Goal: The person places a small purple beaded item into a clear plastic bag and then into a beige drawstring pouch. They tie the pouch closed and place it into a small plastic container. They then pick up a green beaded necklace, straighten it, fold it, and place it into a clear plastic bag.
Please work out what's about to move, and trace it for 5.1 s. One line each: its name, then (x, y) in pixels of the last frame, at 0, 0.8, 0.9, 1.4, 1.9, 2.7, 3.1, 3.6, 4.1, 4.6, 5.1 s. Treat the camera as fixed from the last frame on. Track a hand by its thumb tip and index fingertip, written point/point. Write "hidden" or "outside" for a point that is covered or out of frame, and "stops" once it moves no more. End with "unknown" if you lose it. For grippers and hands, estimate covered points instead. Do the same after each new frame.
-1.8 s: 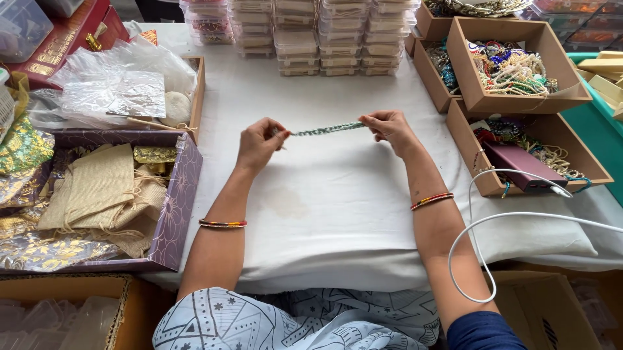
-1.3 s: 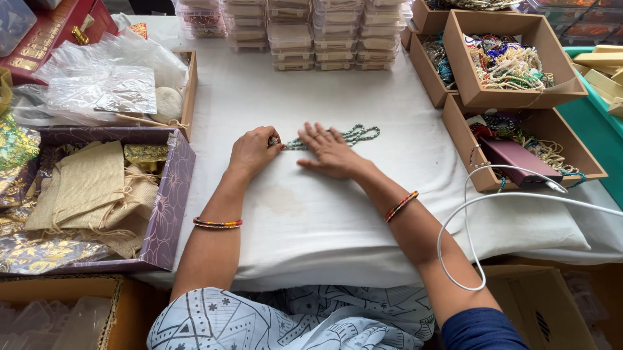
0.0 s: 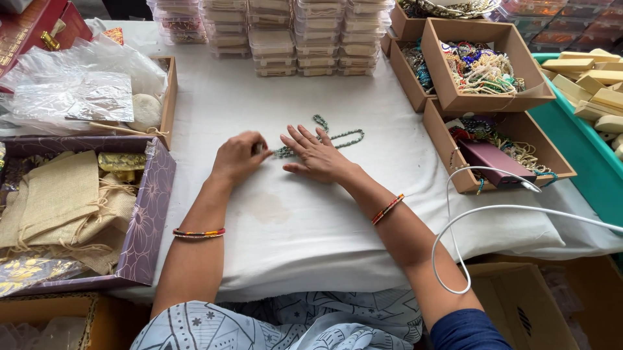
green beaded necklace: (316, 142) (304, 145) (321, 144) (297, 132) (304, 138) (289, 137) (282, 120) (313, 131) (300, 140) (299, 137) (297, 150)
left hand: (271, 152)/(263, 148) (289, 147)/(284, 143) (291, 142)/(287, 139) (256, 133)/(250, 134) (285, 151)/(282, 150) (261, 132)/(257, 132) (236, 116)/(235, 124) (233, 135)/(229, 133) (228, 119)/(228, 114) (211, 132)/(211, 123) (281, 149)/(267, 123)
right hand: (285, 168)/(282, 136) (297, 156)/(302, 110) (281, 172)/(279, 126) (338, 122)/(338, 124) (300, 163)/(296, 123) (319, 133)/(314, 127) (338, 119)/(338, 112) (394, 112)/(397, 107) (299, 156)/(303, 125) (359, 116)/(363, 124) (302, 154)/(310, 121)

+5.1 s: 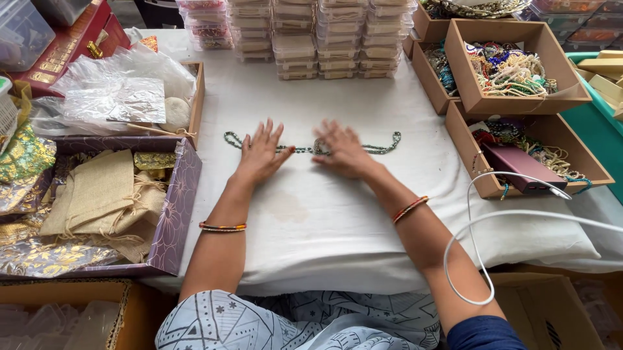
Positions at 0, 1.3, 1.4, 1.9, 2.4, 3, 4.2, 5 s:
green beaded necklace: (310, 150) (314, 135) (315, 135) (314, 132) (310, 134) (319, 136) (322, 129) (321, 142)
left hand: (294, 149)/(280, 123) (258, 139)/(232, 121) (259, 140)/(232, 123) (228, 140)/(230, 138) (238, 137)/(231, 134) (254, 136)/(245, 138) (262, 139)/(240, 120) (258, 139)/(248, 141)
right hand: (314, 154)/(323, 121) (349, 133)/(361, 112) (372, 125)/(387, 111) (404, 126)/(397, 125) (403, 117)/(396, 118) (357, 131)/(354, 133) (371, 124)/(387, 110) (377, 121)/(383, 125)

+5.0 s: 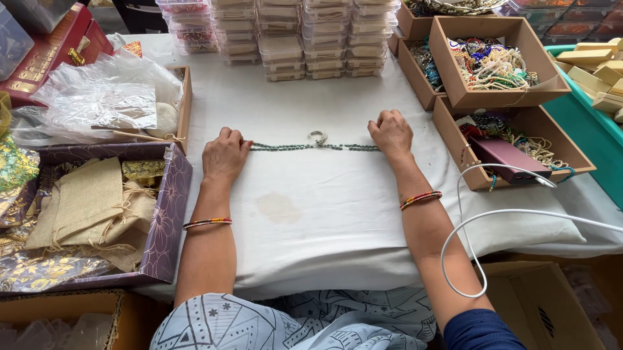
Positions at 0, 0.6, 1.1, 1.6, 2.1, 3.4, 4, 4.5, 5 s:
green beaded necklace: (316, 145) (310, 129) (311, 132) (312, 132) (310, 133) (313, 149) (306, 141) (311, 157) (315, 151)
left hand: (253, 144)/(242, 146) (224, 144)/(222, 127) (223, 144)/(217, 133) (272, 150)/(254, 127) (294, 146)/(276, 118) (280, 151)/(275, 151) (269, 135)/(267, 140) (276, 138)/(273, 140) (276, 140)/(272, 144)
right hand: (372, 123)/(377, 126) (389, 129)/(389, 119) (392, 130)/(390, 121) (347, 129)/(360, 111) (323, 142)/(325, 132) (348, 135)/(339, 123) (332, 139)/(336, 143) (296, 171)/(292, 154) (346, 129)/(356, 131)

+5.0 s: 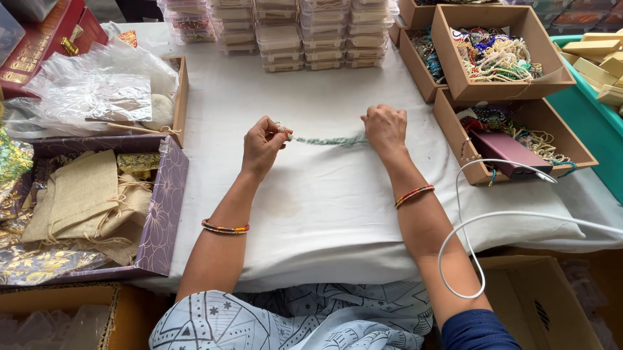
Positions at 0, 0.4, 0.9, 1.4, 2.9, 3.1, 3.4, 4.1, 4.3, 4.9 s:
green beaded necklace: (323, 141) (301, 143) (303, 130) (292, 142) (320, 134) (313, 134) (310, 133) (332, 141) (330, 142) (316, 145)
left hand: (285, 129)/(281, 133) (266, 115)/(265, 118) (243, 111)/(245, 114) (282, 125)/(282, 124) (246, 133)/(248, 135) (231, 132)/(233, 135) (221, 129)/(219, 128) (278, 136)/(282, 128) (304, 156)/(308, 163) (303, 140)/(308, 149)
right hand: (354, 120)/(364, 122) (298, 162)/(296, 154) (337, 118)/(351, 130) (287, 154)/(289, 144) (366, 119)/(383, 107) (376, 117)/(394, 100) (338, 132)/(347, 113) (311, 134)/(314, 137) stops

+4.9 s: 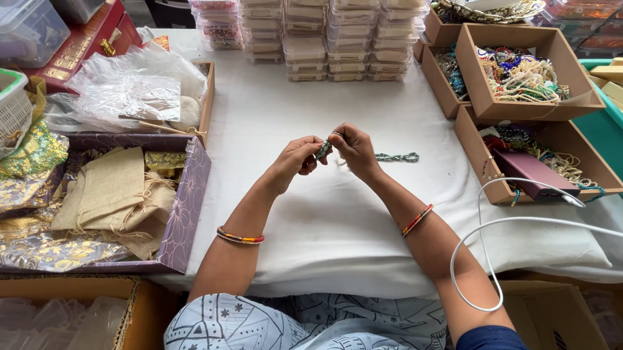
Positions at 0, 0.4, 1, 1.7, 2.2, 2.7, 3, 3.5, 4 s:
green beaded necklace: (333, 149) (310, 149) (307, 137) (324, 147) (313, 132) (312, 146) (312, 148) (312, 147) (319, 146)
left hand: (321, 144)/(325, 153) (298, 121)/(310, 125) (295, 117)/(313, 129) (318, 137)/(319, 154) (312, 138)/(315, 136) (324, 150)/(320, 149) (324, 153)/(321, 153) (322, 154)/(318, 147) (320, 147)/(319, 142)
right hand: (332, 135)/(332, 141) (308, 169)/(317, 165) (312, 151)/(308, 160) (335, 127)/(330, 132) (315, 150)/(313, 146) (313, 156)/(307, 133) (312, 155)/(314, 141) (314, 153)/(314, 140) (316, 150)/(319, 141)

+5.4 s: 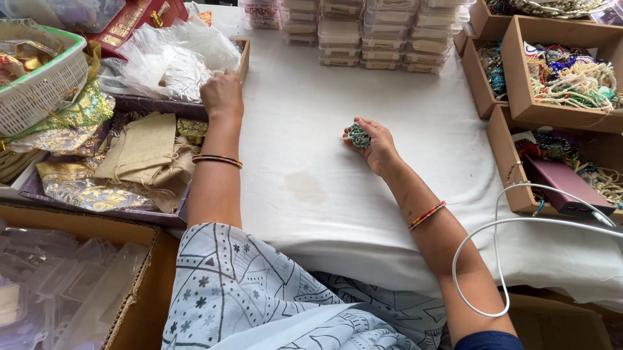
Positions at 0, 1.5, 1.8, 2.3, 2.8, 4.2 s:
green beaded necklace: (358, 135) (371, 130) (363, 138) (363, 132) (358, 134) (362, 127)
small clear plastic bag: (190, 78) (316, 108) (325, 110) (316, 105) (322, 111) (348, 112)
left hand: (232, 86)/(224, 84) (329, 130)/(329, 134) (339, 130)/(341, 132) (329, 129)/(336, 119) (341, 140)/(349, 129) (339, 108)/(318, 85)
right hand: (362, 120)/(353, 120) (379, 114)/(373, 112) (359, 121)/(357, 124) (365, 113)/(358, 114) (359, 142)/(362, 124) (364, 105)/(365, 106)

